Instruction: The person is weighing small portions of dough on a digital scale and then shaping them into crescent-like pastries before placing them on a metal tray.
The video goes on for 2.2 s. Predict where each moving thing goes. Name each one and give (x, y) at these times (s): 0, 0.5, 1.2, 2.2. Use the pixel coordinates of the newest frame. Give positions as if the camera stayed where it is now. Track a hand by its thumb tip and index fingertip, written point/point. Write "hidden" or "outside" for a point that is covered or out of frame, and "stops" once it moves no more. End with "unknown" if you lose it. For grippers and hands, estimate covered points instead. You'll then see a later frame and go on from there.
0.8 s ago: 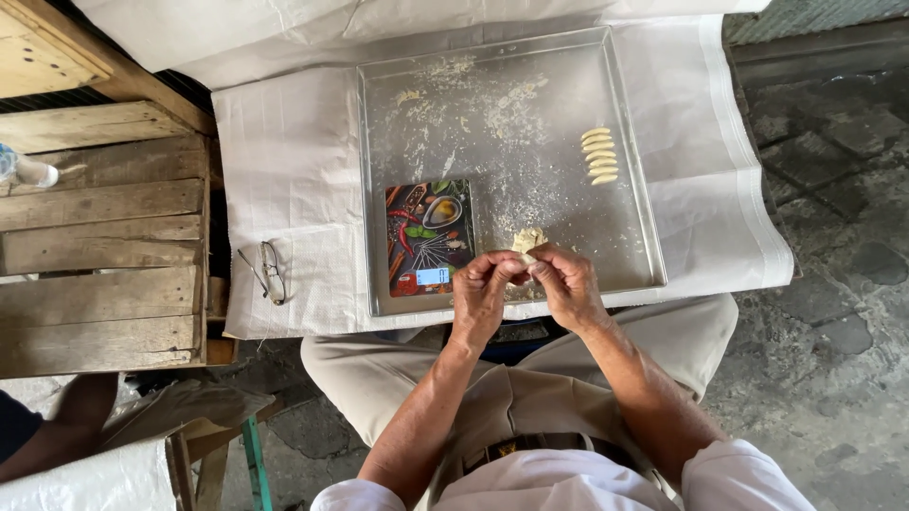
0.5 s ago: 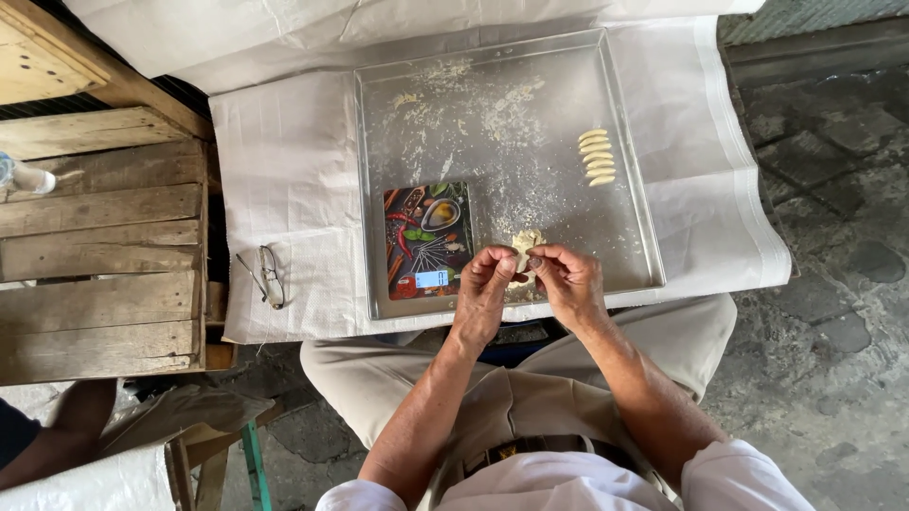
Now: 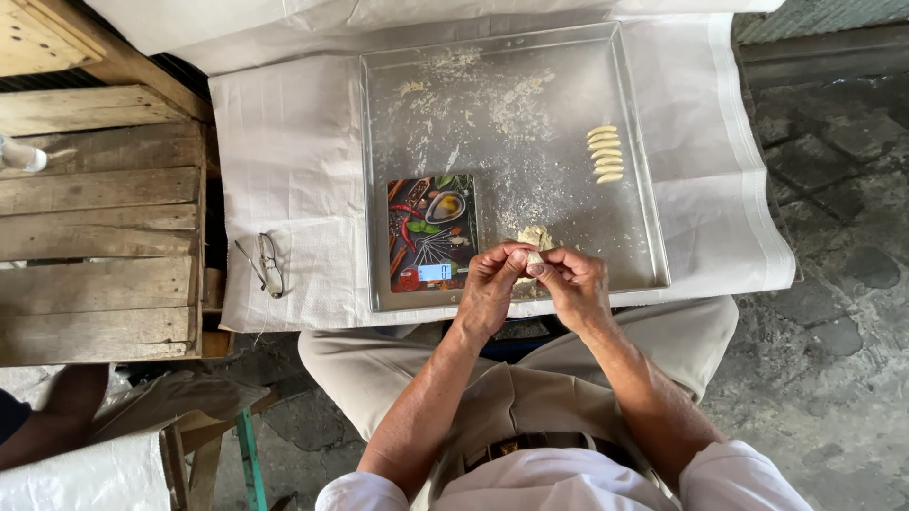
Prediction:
left hand: (526, 249)/(541, 248) (513, 244)/(529, 255) (530, 255)/(538, 246) (527, 269)/(530, 258)
right hand: (534, 263)/(534, 262) (534, 254)/(542, 243) (546, 260)/(537, 269) (533, 260)/(529, 262)

